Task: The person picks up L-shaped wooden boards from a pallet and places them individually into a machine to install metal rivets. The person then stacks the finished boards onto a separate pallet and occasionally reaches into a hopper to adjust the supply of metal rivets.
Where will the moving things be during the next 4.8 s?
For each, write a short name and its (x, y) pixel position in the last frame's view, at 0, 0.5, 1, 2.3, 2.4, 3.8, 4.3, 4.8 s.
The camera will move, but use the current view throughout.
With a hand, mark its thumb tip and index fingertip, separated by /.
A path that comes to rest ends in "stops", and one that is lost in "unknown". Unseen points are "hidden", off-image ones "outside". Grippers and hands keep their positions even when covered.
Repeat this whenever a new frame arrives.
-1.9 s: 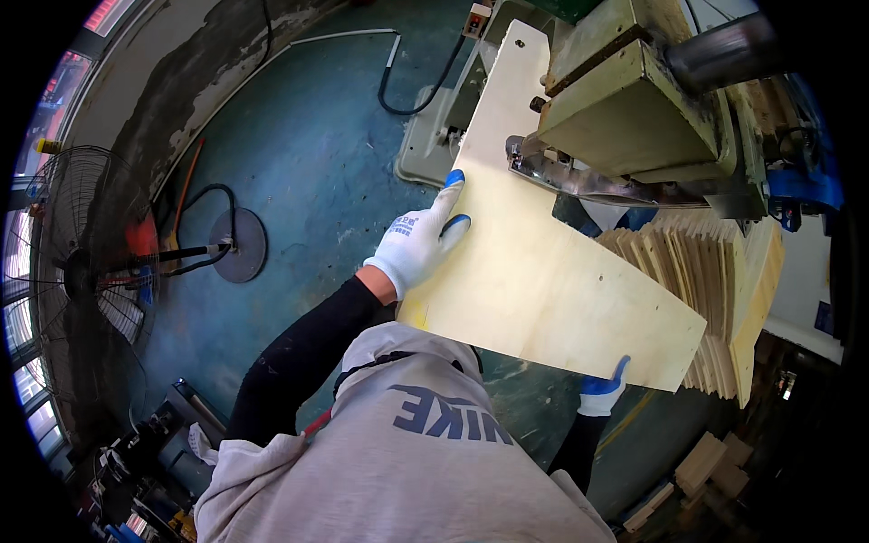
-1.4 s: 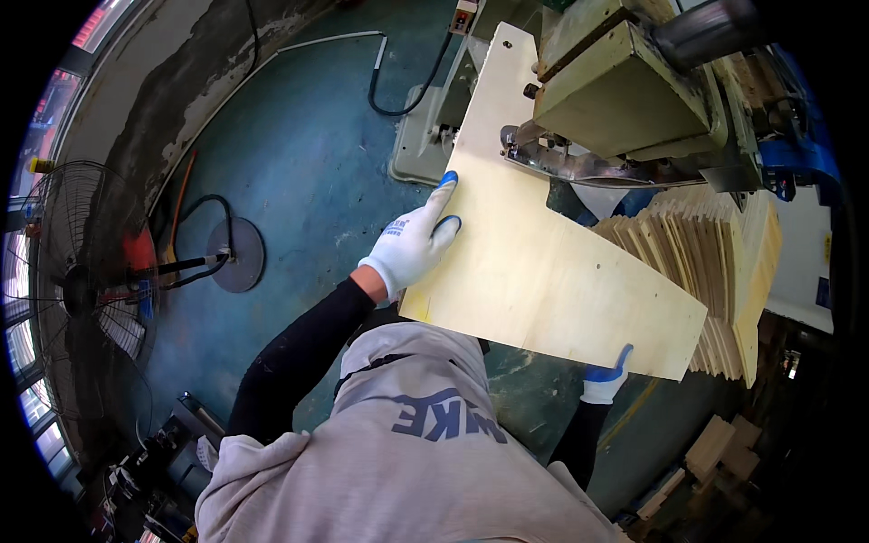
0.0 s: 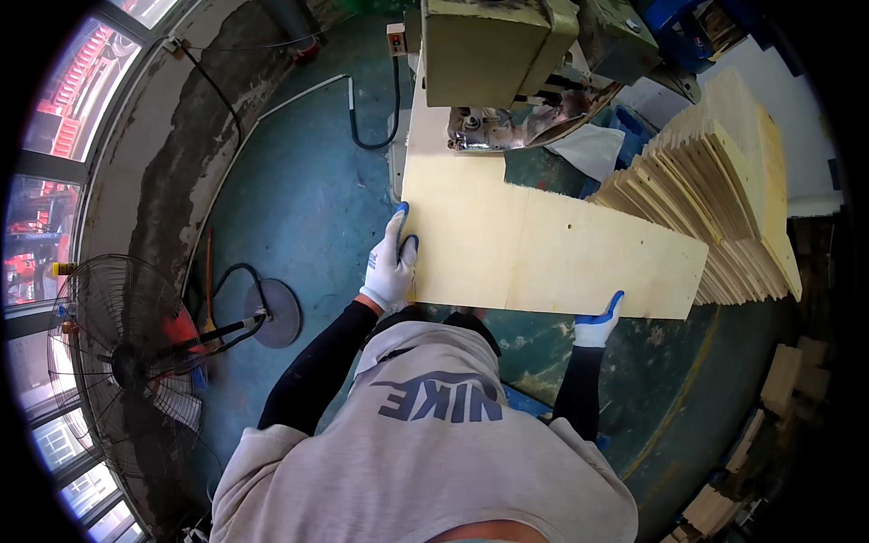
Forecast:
L-shaped plywood board: (523, 244) (505, 272) (451, 256) (441, 243) (441, 239) (440, 183) stops
left hand: (410, 239)/(402, 206) (371, 264)/(360, 229) (384, 194)/(381, 177) (303, 235)/(309, 229) (300, 232)/(306, 225) (301, 184)/(285, 162) stops
right hand: (623, 296)/(609, 278) (632, 323)/(620, 301) (558, 282)/(550, 267) (569, 281)/(554, 262) (569, 278)/(553, 258) (565, 225)/(553, 211) (565, 229)/(552, 214) (577, 231)/(564, 214)

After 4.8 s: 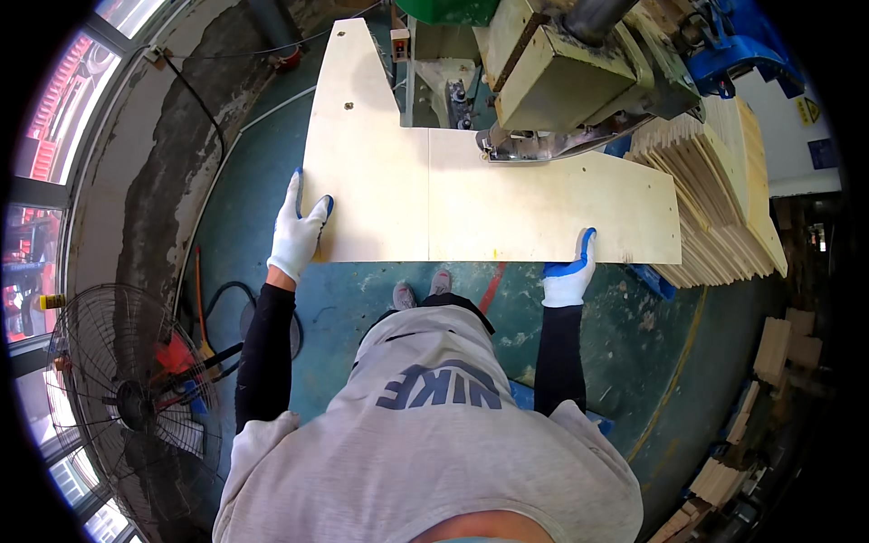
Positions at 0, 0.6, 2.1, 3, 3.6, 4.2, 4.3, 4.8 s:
right hand: (594, 233)/(579, 217) (555, 207)/(564, 193) (476, 190)/(466, 182) (616, 236)/(603, 222) (621, 236)/(605, 222) (636, 239)/(621, 222) stops

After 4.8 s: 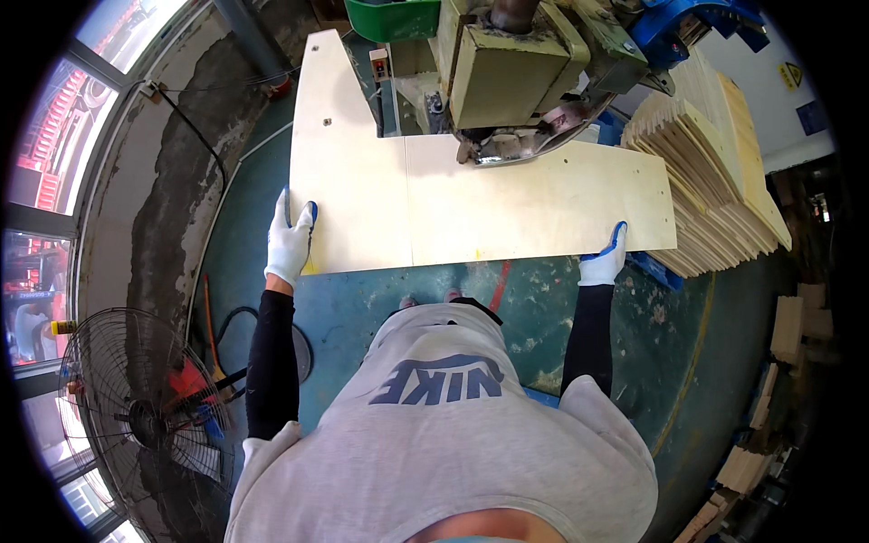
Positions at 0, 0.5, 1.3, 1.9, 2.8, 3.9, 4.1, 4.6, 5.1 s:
L-shaped plywood board: (449, 197) (457, 204) (408, 203) (416, 201) (420, 201) (422, 200) (423, 204) (447, 203) (452, 197)
left hand: (313, 204)/(291, 189) (299, 214)/(281, 199) (288, 216)/(269, 201) (294, 217)/(278, 205) (295, 217)/(279, 203) (295, 215)/(277, 200) (297, 214)/(279, 199) (303, 217)/(281, 202) (316, 210)/(292, 194)
right hand: (624, 226)/(609, 212) (671, 235)/(677, 240) (711, 9)/(686, 3) outside (684, 7)/(663, 4) (725, 48)/(710, 28) (713, 132)/(703, 115) (604, 237)/(588, 223) (594, 222)/(579, 209)

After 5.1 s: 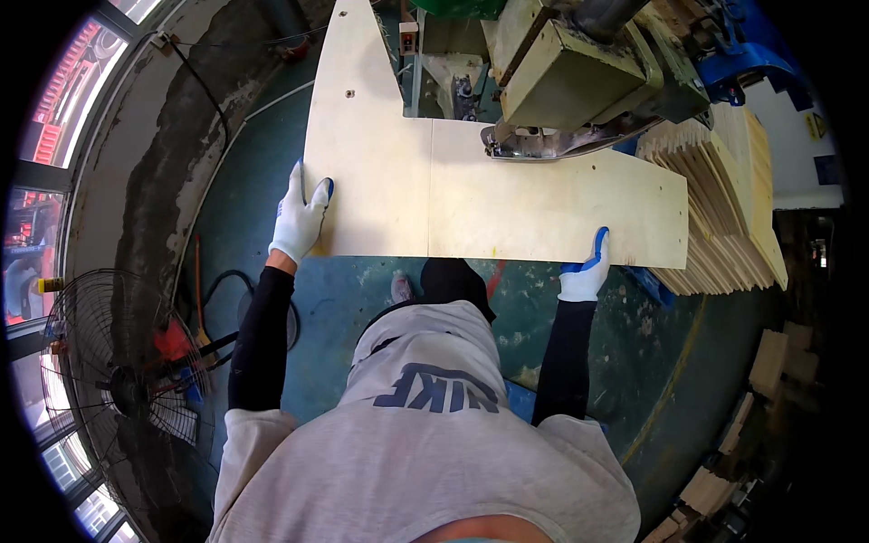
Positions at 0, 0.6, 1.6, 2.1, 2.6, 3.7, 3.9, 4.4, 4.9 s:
L-shaped plywood board: (471, 186) (385, 236) (363, 190) (363, 191) (357, 186) (268, 201) (269, 197) (266, 201) (240, 222)
left hand: (326, 182)/(301, 161) (236, 243)/(224, 223) (229, 186)/(224, 171) (228, 182)/(223, 166) (221, 179)/(218, 165) (165, 202)/(164, 195) (166, 198)/(165, 190) (166, 202)/(165, 195) (144, 244)/(144, 238)
right hand: (607, 231)/(594, 215) (546, 267)/(524, 251) (522, 235)/(508, 219) (519, 237)/(507, 221) (619, 256)/(604, 233) (533, 240)/(531, 227) (531, 237)/(531, 225) (533, 236)/(536, 224) (496, 209)/(495, 200)

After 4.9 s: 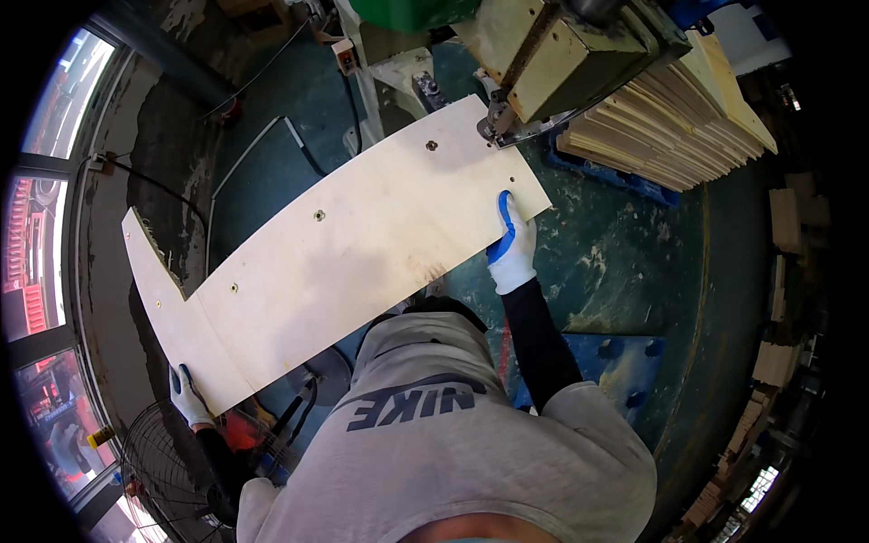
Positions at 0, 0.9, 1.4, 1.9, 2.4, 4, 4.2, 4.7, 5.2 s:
L-shaped plywood board: (272, 310) (270, 267) (255, 315) (263, 301) (264, 295) (477, 230) (520, 211) (621, 91) (668, 54)
left hand: (180, 367)/(176, 360) (169, 317)/(166, 313) (177, 380)/(173, 373) (179, 373)/(174, 366) (179, 364)/(175, 358) (426, 342)/(425, 343) (500, 308)/(491, 301) (634, 181)/(627, 171) (701, 121)/(694, 116)
right hand: (512, 195)/(505, 186) (484, 190)/(482, 183) (473, 198)/(466, 195) (485, 181)/(477, 181) (480, 180)/(471, 182) (568, 234)/(569, 204) (622, 201)/(625, 169) (703, 124)/(697, 105) (724, 70)/(718, 59)

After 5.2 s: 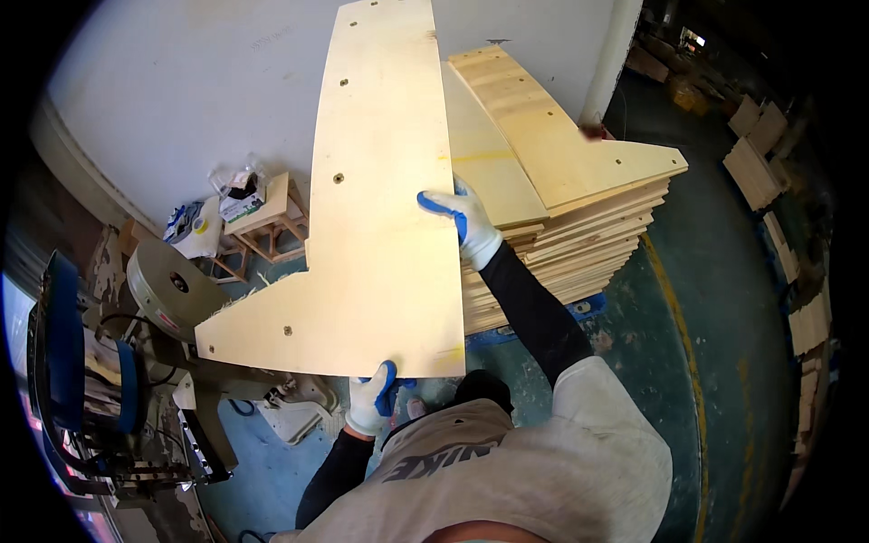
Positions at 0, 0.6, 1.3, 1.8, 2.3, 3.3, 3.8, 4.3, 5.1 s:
L-shaped plywood board: (387, 217) (280, 147) stops
left hand: (384, 361)/(389, 345) (412, 159)/(388, 146) (448, 140)/(414, 124) (360, 403)/(344, 403) (402, 505)/(403, 506) (377, 475)/(382, 475) (382, 473)/(386, 473) (361, 458)/(366, 458) (338, 480)/(341, 480)
right hand: (427, 191)/(418, 174) (543, 109)/(556, 96) (537, 111)/(541, 95) (200, 159)/(188, 153) (38, 287)/(42, 277) (47, 298)/(46, 284) (49, 296)/(50, 279) (49, 282)/(49, 278) (50, 282)/(51, 273)

